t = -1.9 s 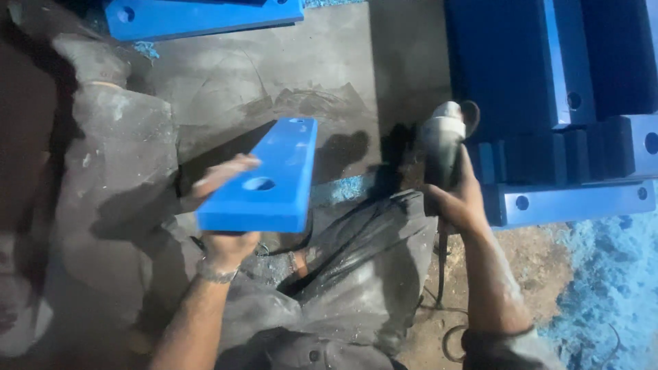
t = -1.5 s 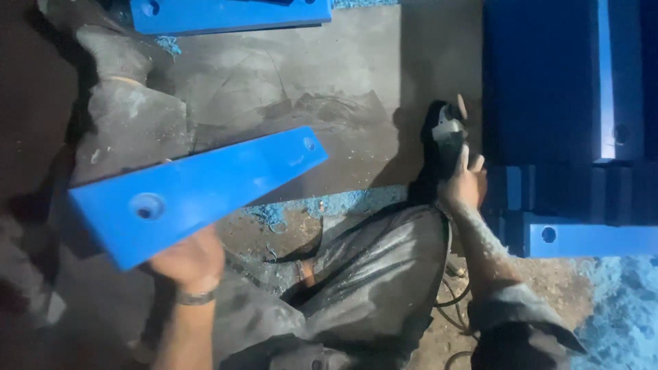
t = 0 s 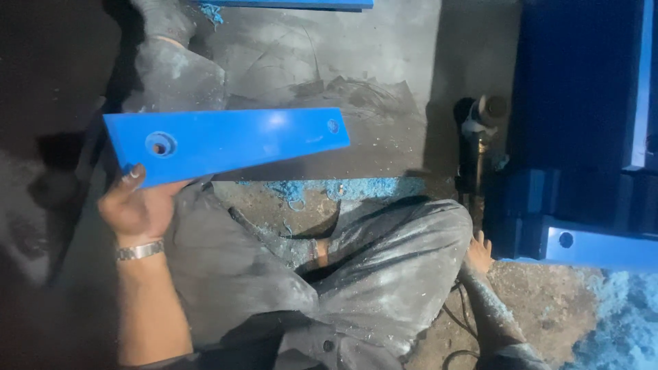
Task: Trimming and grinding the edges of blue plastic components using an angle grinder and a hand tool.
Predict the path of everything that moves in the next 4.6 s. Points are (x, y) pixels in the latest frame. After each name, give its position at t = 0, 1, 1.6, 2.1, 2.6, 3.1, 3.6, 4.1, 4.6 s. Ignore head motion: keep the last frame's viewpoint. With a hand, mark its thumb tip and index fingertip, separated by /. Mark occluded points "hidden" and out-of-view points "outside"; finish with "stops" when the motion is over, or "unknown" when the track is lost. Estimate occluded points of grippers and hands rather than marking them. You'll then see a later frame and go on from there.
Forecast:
blue plastic bar with two holes: (234, 141) (373, 115) (320, 162) (335, 152) (342, 148) (342, 139) (333, 138) (329, 143) (337, 142)
small deburring hand tool: hidden (472, 212) (449, 207) (411, 198) (273, 153) (263, 140) (262, 136) (265, 151) (275, 144)
left hand: (141, 166)/(153, 128) (363, 155)/(349, 89) (354, 186)/(373, 138) (301, 184)/(285, 128) (254, 170)/(249, 131) (269, 157)/(257, 128) (257, 170)/(248, 131) (260, 174)/(248, 128) (262, 169)/(252, 130)
right hand: (459, 248)/(462, 233) (480, 217)/(463, 213) (445, 215)/(451, 206) (409, 205)/(413, 193) (273, 163)/(271, 152) (265, 145)/(268, 147) (268, 144)/(274, 142) (267, 158)/(274, 154) (275, 146)/(283, 137)

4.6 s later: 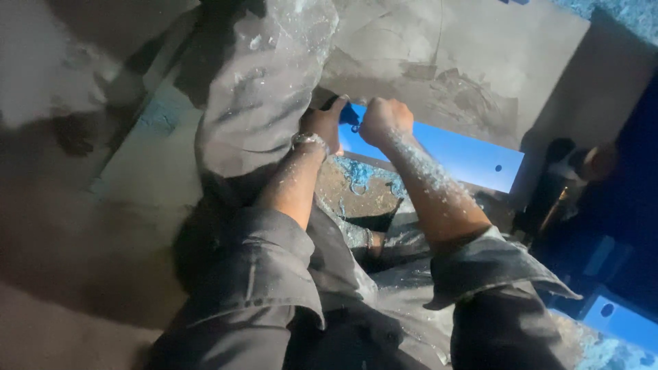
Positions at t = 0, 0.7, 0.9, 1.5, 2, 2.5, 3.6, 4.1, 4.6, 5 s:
blue plastic bar with two holes: (432, 146) (428, 161) (433, 138) (421, 123) (400, 161) (406, 159) (406, 157) (404, 158) (400, 162) (411, 164)
small deburring hand tool: (363, 121) (489, 210) (491, 210) (476, 204) (496, 212) (492, 201) (491, 185) (488, 207) (513, 227) (458, 209)
left hand: (338, 142)/(344, 98) (351, 168)/(370, 118) (360, 145)/(366, 120) (366, 142)/(389, 95) (376, 183)/(403, 137) (403, 186)/(436, 144) (410, 191)/(442, 145) (405, 165)/(440, 145) (381, 184)/(408, 138) (393, 186)/(414, 143)
right hand: (364, 124)/(373, 118) (470, 200)/(465, 205) (477, 202)/(470, 206) (476, 201)/(467, 205) (488, 214)/(496, 205) (487, 206)/(487, 201) (485, 183)/(500, 189) (483, 201)/(491, 214) (521, 229)/(506, 224) (462, 214)/(457, 211)

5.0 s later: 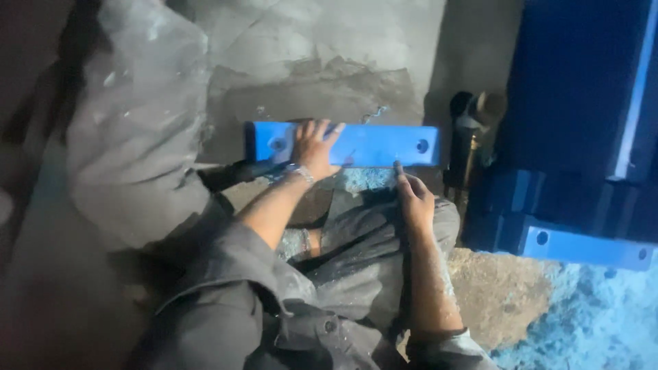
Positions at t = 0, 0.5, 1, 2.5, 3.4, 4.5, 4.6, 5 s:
blue plastic bar with two holes: (347, 145) (381, 131) (381, 128) (379, 130) (377, 134) (360, 113) (356, 111) (366, 113)
small deburring hand tool: (401, 175) (333, 148) (301, 121) (312, 122) (303, 126) (413, 177) stops
left hand: (339, 170)/(343, 124) (290, 160)/(291, 110) (297, 161)/(288, 113) (295, 160)/(283, 112) (293, 162)/(283, 114) (285, 154)/(280, 153) (280, 149)/(273, 149) (289, 145)/(260, 123)
right hand: (405, 178)/(402, 177) (328, 152)/(328, 138) (297, 124)/(305, 121) (308, 125)/(331, 124) (300, 130)/(314, 118) (429, 163)/(415, 164) (423, 162)/(408, 168) (419, 161)/(400, 167)

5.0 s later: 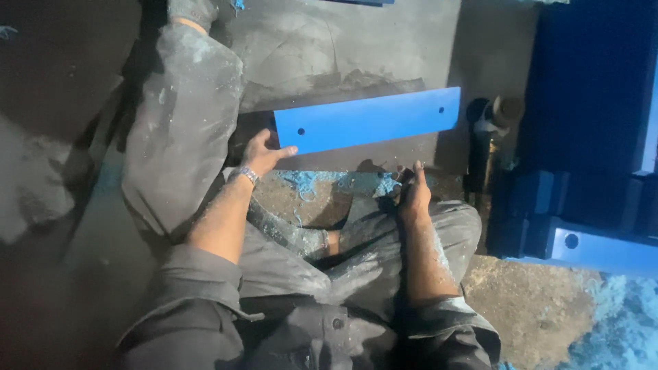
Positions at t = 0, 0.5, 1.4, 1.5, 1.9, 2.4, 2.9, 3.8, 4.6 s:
blue plastic bar with two holes: (368, 120) (374, 153) (365, 156) (365, 112) outside outside outside outside hidden
small deburring hand tool: (408, 178) (407, 180) (391, 197) (391, 157) (391, 73) (432, 215) (555, 285) (535, 287) (525, 249)
blue plastic bar with two holes: (611, 252) (611, 252) (611, 252) (611, 252) (611, 252) (611, 252) (611, 252) (625, 271) (435, 213)
left hand: (292, 151)/(266, 133) (272, 154)/(285, 134) (300, 142)/(293, 141) (285, 97)/(269, 90) (262, 11)/(258, 4) (333, 161)/(336, 157) (367, 200)/(370, 194) (484, 262)/(480, 251) (349, 204)/(342, 195)
right hand: (417, 161)/(400, 169) (421, 159)/(407, 170) (402, 168)/(397, 172) (408, 130)/(401, 132) (405, 31)/(393, 34) (438, 194)/(426, 190) (544, 269)/(553, 272) (513, 285)/(543, 272) (534, 228)/(524, 234)

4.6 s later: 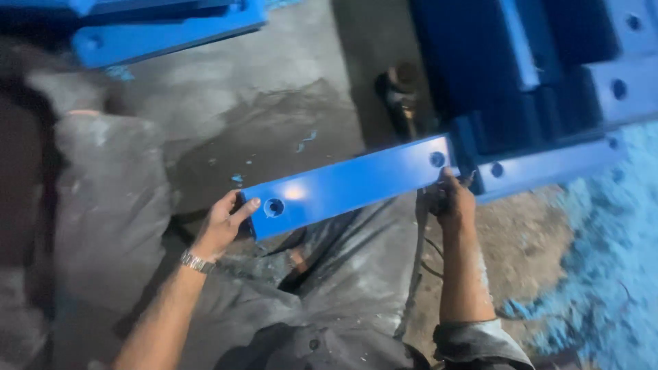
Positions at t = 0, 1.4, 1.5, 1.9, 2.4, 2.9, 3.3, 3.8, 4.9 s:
small deburring hand tool: (447, 190) (350, 144) (344, 141) (338, 128) (363, 140) (343, 137) (368, 137) (332, 170) (228, 160)
blue plastic bar with two holes: (352, 185) (288, 158) (290, 158) (291, 155) (290, 156) (289, 156) (287, 156) (303, 160) (318, 146)
left hand: (254, 203)/(254, 198) (279, 182)/(268, 147) (282, 180)/(271, 141) (282, 162)/(274, 133) (281, 173)/(268, 132) (288, 170)/(274, 133) (278, 174)/(269, 134) (245, 203)/(225, 156) (242, 195)/(222, 158)
right hand: (447, 168)/(443, 176) (354, 151)/(359, 144) (351, 148)/(358, 146) (342, 135)/(351, 131) (364, 139)/(381, 138) (345, 138)/(356, 140) (367, 146)/(381, 140) (336, 174)/(337, 168) (236, 158)/(241, 154)

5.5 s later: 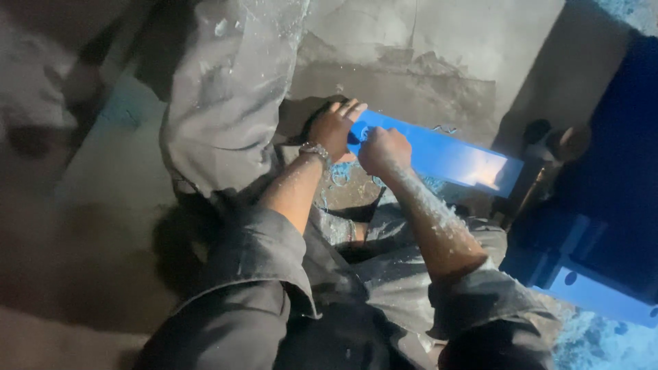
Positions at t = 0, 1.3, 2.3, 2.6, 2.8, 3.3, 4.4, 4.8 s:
angle grinder: (537, 170) (537, 170) (527, 175) (525, 173) (528, 171) (543, 175) (538, 219) (534, 211)
small deburring hand tool: (368, 142) (415, 199) (394, 195) stops
blue plastic bar with two holes: (437, 155) (432, 152) (443, 163) (443, 166) (443, 166) (439, 165) (445, 137) (443, 137)
left hand: (354, 154)/(364, 104) (362, 127)/(362, 126) (371, 151)/(369, 147) (369, 133)/(367, 131) (383, 113)/(374, 123) (361, 173)/(392, 148) (361, 124)/(368, 109) (359, 124)/(369, 109)
right hand: (367, 141)/(368, 147) (407, 200)/(412, 194) (503, 200)/(531, 207) (503, 186)/(537, 197) (509, 187)/(543, 198) (539, 193)/(534, 198) (519, 235)/(533, 224) (516, 223)/(532, 212)

